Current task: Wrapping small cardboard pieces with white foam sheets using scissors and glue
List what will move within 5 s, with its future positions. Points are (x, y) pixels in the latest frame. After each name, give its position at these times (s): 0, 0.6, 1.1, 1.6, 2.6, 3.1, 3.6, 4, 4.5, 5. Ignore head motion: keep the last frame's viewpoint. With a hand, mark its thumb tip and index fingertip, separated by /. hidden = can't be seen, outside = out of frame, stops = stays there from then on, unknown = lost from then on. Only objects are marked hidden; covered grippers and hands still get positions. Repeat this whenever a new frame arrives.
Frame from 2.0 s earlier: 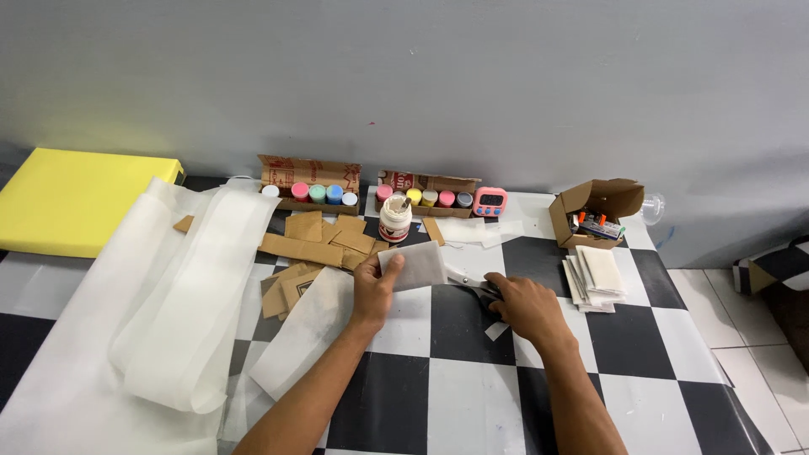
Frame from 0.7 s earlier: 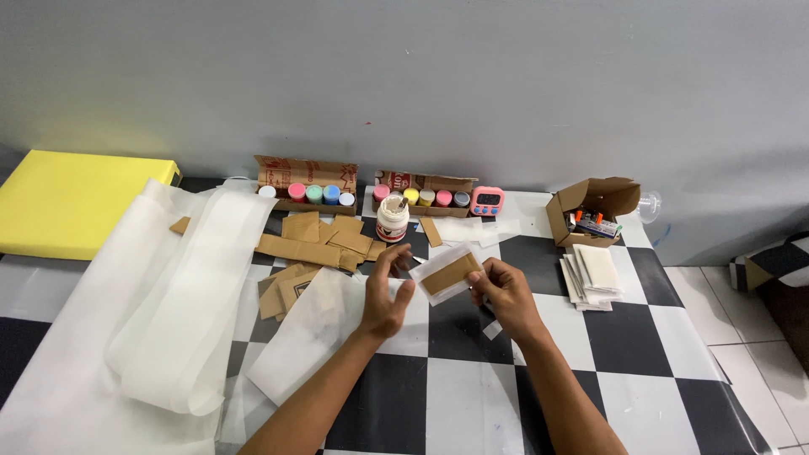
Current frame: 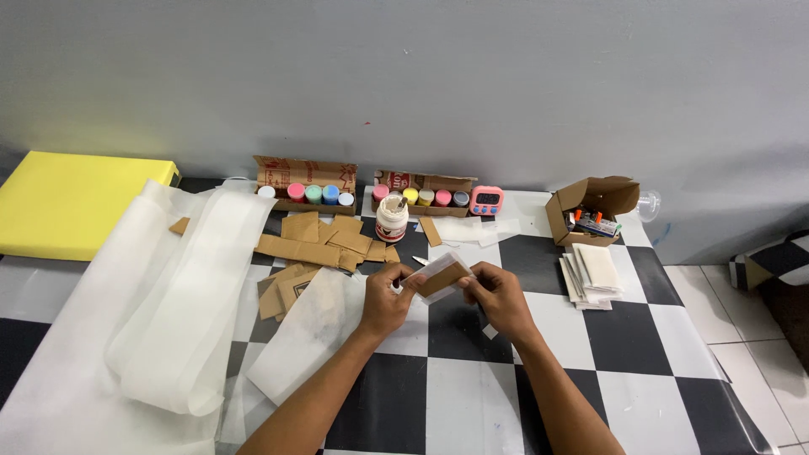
foam-wrapped cardboard piece: (441, 277) (446, 273) (583, 237) (602, 265) stops
white foam strip: (303, 332) (303, 332) (303, 332) (303, 332) (303, 332) (303, 332) (297, 338) (378, 306) (386, 337) (430, 308)
left hand: (426, 273)/(415, 285) (433, 281)/(423, 259) (424, 284)/(415, 247) (422, 281)/(418, 254) (424, 278)/(431, 292) (401, 269)/(417, 276) (321, 244)/(347, 256) (377, 247)/(378, 244) (436, 313)/(431, 307) (435, 313)/(441, 301)
right hand: (460, 278)/(458, 284) (475, 268)/(468, 269) (617, 256)/(614, 243) (639, 283)/(634, 275) (459, 291)/(457, 271) (428, 292)/(425, 283) (369, 298)/(372, 289) (426, 284)/(425, 268) (424, 282)/(420, 262) (340, 279)/(355, 282)

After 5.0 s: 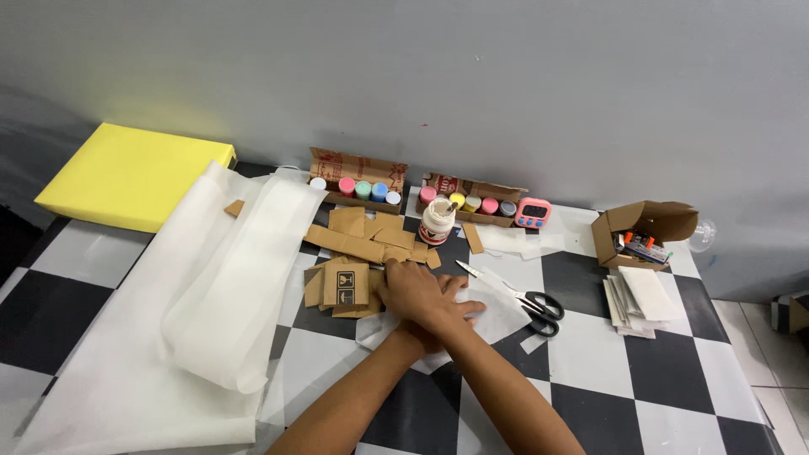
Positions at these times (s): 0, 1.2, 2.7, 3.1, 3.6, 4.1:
white foam strip: (474, 316) (466, 319) (447, 302) (444, 319) (451, 323) (461, 340)
creased brown cardboard square: (375, 286) (448, 251) (567, 274) (559, 278) (546, 277) (546, 275)
left hand: (473, 320)/(478, 309) (472, 320)/(479, 295) (444, 269)/(449, 260) (451, 294)/(463, 281) (452, 296)/(466, 281) (469, 314)/(486, 292)
right hand: (380, 276)/(393, 280) (474, 252)/(470, 243) (552, 267)/(532, 255) (542, 275)/(524, 268) (545, 269)/(525, 265) (542, 273)/(536, 262)

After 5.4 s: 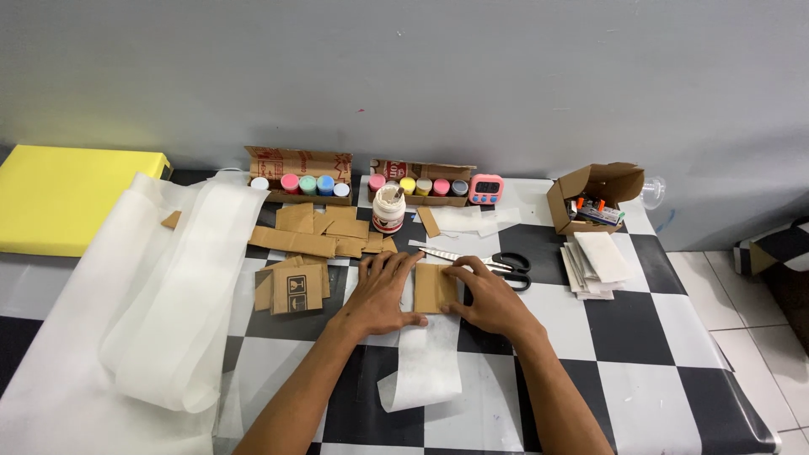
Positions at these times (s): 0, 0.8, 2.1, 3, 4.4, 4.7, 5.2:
left hand: (428, 322)/(421, 257) (428, 325)/(424, 278) (427, 327)/(423, 254) (429, 326)/(423, 278) (425, 328)/(421, 257) (427, 326)/(422, 257) (407, 278)/(400, 276)
right hand: (451, 311)/(446, 277) (449, 311)/(441, 281) (442, 312)/(439, 281) (463, 290)/(454, 270) (449, 318)/(439, 293) stops

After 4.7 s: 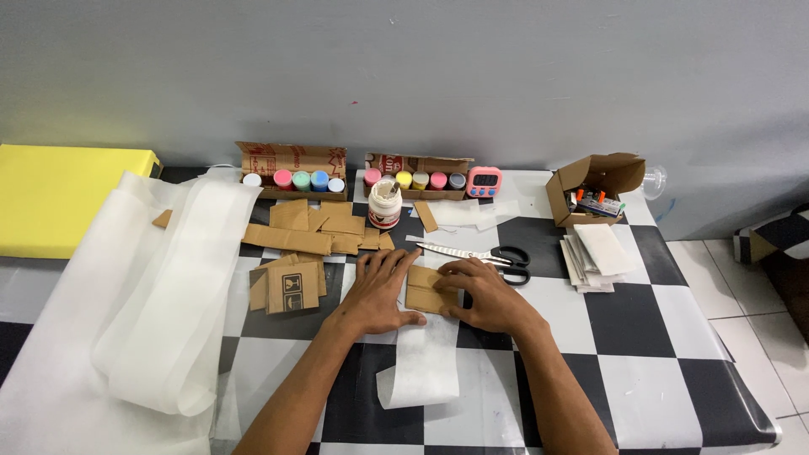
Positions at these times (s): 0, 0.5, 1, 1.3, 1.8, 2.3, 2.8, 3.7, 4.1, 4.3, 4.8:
white foam strip: (426, 345) (426, 345) (426, 345) (426, 345) (426, 346) (427, 346) (426, 330) (413, 316) (407, 309) stops
creased brown cardboard square: (430, 289) (430, 289) (430, 289) (430, 289) (430, 290) (428, 289) (429, 275) (416, 255) (409, 251) stops
left hand: (425, 322)/(419, 253) (404, 273)/(398, 272) (406, 272)/(407, 265) (409, 272)/(407, 250) (408, 263)/(408, 263) (413, 270)/(406, 242) (411, 259)/(393, 220) (410, 250)/(402, 265) (396, 248)/(389, 264) stops
right hand: (447, 314)/(435, 288) (446, 314)/(436, 290) (445, 313)/(439, 294) (444, 315)/(441, 295) (443, 315)/(441, 294) (445, 312)/(439, 293) (440, 274)/(436, 263) (489, 253)/(485, 236) (505, 275)/(491, 250) (503, 274)/(493, 253) (508, 282)/(499, 260)

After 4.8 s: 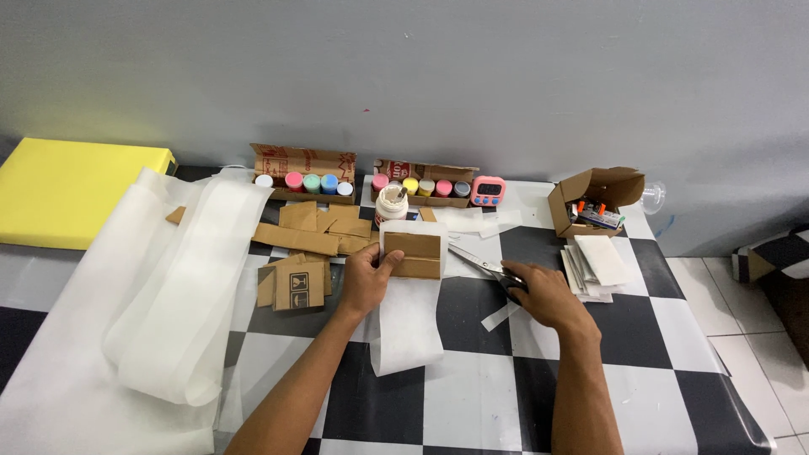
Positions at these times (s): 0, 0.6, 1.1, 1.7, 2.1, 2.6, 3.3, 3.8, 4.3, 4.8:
black-handled scissors: (493, 270) (497, 309) (477, 315) (475, 314) (475, 313) (475, 313) (459, 316) (457, 317) (459, 315) (515, 270)
white foam strip: (410, 311) (402, 309) (403, 316) (405, 318) (405, 317) (405, 317) (413, 326) (413, 330) (403, 346) (403, 346)
creased brown cardboard square: (412, 255) (409, 253) (416, 263) (421, 264) (421, 264) (421, 264) (430, 273) (434, 277) (431, 272) (417, 261)
small white foam rectangle: hidden hidden hidden hidden hidden hidden hidden hidden (434, 244) (420, 232)
left hand: (401, 251)/(392, 268) (397, 249)/(389, 266) (410, 254)/(402, 268) (407, 259)/(403, 268) (409, 259)/(404, 268) (408, 260)/(403, 270) (420, 266)/(415, 274) (422, 272)/(415, 281) (425, 266)/(414, 278) (412, 252)/(408, 263)
right hand: (510, 288)/(502, 267) (517, 343)/(495, 304) (498, 349)/(480, 313) (493, 346)/(475, 312) (494, 345)/(477, 314) (495, 340)/(479, 313) (479, 347)/(460, 318) (471, 345)/(457, 318) (474, 341)/(462, 319) (543, 297)/(531, 273)

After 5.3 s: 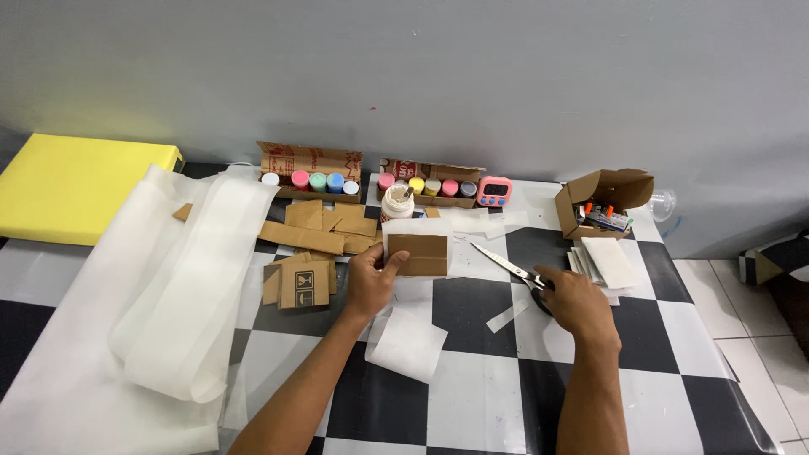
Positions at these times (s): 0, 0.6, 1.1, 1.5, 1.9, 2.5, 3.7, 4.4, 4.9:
white foam strip: (408, 346) (377, 330) (392, 297) (352, 264) stops
creased brown cardboard square: (417, 255) (376, 223) (423, 241) (433, 268) (436, 299) stops
small white foam rectangle: (417, 229) (374, 196) (423, 210) (437, 243) (440, 270) (448, 321) (468, 306) (445, 329) (445, 329)
left hand: (405, 252)/(401, 260) (364, 220)/(364, 229) (410, 239)/(402, 250) (421, 262)/(415, 272) (430, 283)/(415, 293) (413, 263)/(414, 245) (424, 297)/(422, 286) (425, 296)/(424, 277) (416, 292)/(423, 277)
right hand: (546, 295)/(536, 275) (416, 347)/(396, 319) (382, 322)/(398, 321) (388, 363)/(400, 358) (450, 276)/(462, 250) (453, 289)/(457, 283) (472, 279)/(484, 282) (456, 308)/(454, 292) (457, 309)/(455, 293)

